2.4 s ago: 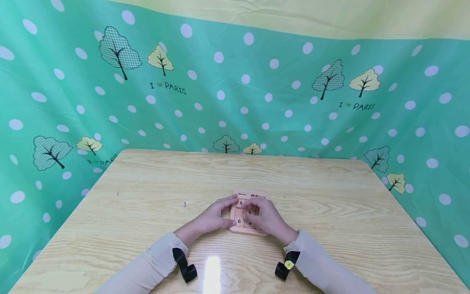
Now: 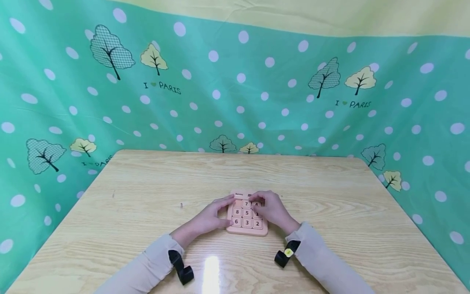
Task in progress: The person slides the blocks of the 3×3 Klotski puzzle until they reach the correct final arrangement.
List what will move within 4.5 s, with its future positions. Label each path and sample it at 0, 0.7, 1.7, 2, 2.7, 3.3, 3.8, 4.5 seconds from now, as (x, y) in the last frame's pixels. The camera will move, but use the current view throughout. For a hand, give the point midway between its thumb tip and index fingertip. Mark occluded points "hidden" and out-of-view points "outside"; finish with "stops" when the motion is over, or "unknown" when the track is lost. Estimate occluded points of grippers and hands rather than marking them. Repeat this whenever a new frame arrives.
right hand: (247, 205) (243, 205) (260, 205) (258, 205) (250, 205) (255, 211) (256, 215) (256, 208)

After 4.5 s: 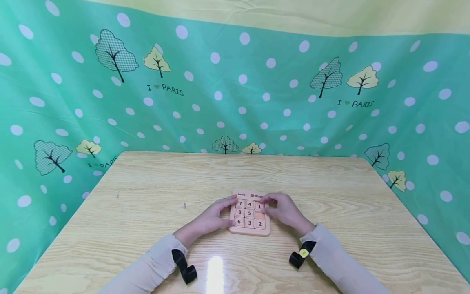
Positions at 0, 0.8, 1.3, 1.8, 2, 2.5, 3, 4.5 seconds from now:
pink number 2 tile: (260, 224) (260, 224) (260, 224) (260, 224) (260, 221) (260, 214) hidden hidden
pink number 3 tile: (250, 223) (250, 223) (250, 223) (250, 223) (250, 223) (250, 223) (249, 223) (259, 224)
right hand: (258, 208) (257, 212) (257, 220) (256, 225) (256, 221) (253, 216) (244, 224) (249, 226)

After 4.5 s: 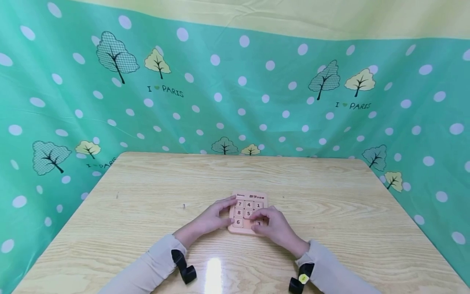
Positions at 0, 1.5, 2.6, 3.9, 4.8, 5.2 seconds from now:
pink number 6 tile: (238, 222) (241, 222) (251, 222) hidden hidden hidden
right hand: (248, 226) (235, 225) (242, 225) (242, 216) stops

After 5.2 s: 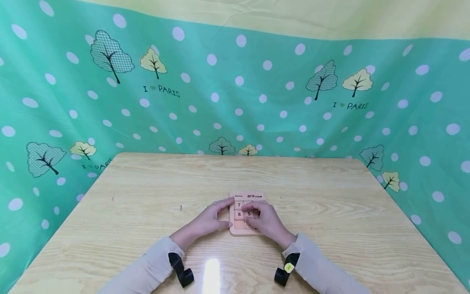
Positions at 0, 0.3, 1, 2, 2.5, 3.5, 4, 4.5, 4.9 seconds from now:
pink number 4 tile: (248, 205) (248, 205) (248, 205) (248, 205) (248, 205) (247, 205) (240, 205) stops
right hand: (240, 217) (241, 219) (241, 219) (239, 207) (241, 215) (249, 205) (241, 205) (243, 205) (257, 205)

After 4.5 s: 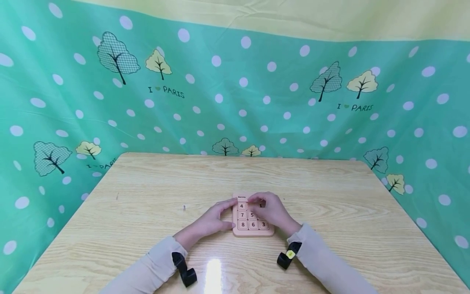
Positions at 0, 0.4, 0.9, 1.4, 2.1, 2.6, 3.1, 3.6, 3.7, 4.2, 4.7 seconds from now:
pink number 1 tile: (261, 206) (260, 206) (260, 206) (252, 206) stops
pink number 3 tile: (264, 225) (264, 225) (264, 225) (264, 225) (264, 225) (264, 225) (264, 225) (263, 225) (263, 225) (263, 220) (261, 215)
right hand: (247, 206) (261, 206) (261, 206) (252, 207) (261, 215) (261, 212) (260, 207) (262, 223) (263, 224) (263, 221) (260, 215)

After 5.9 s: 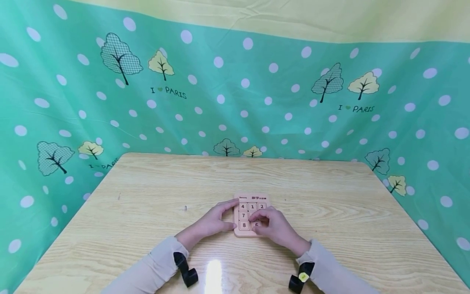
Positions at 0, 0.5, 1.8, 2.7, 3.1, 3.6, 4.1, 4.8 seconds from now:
pink number 8 tile: (245, 225) (245, 225) (245, 225) (255, 225) hidden hidden hidden (255, 226)
pink number 7 tile: (244, 216) (244, 216) (244, 216) (244, 216) (244, 216) (244, 223) stops
right hand: (249, 227) (256, 228) (236, 227) (247, 226) (245, 219) (245, 226) (247, 222) (244, 209)

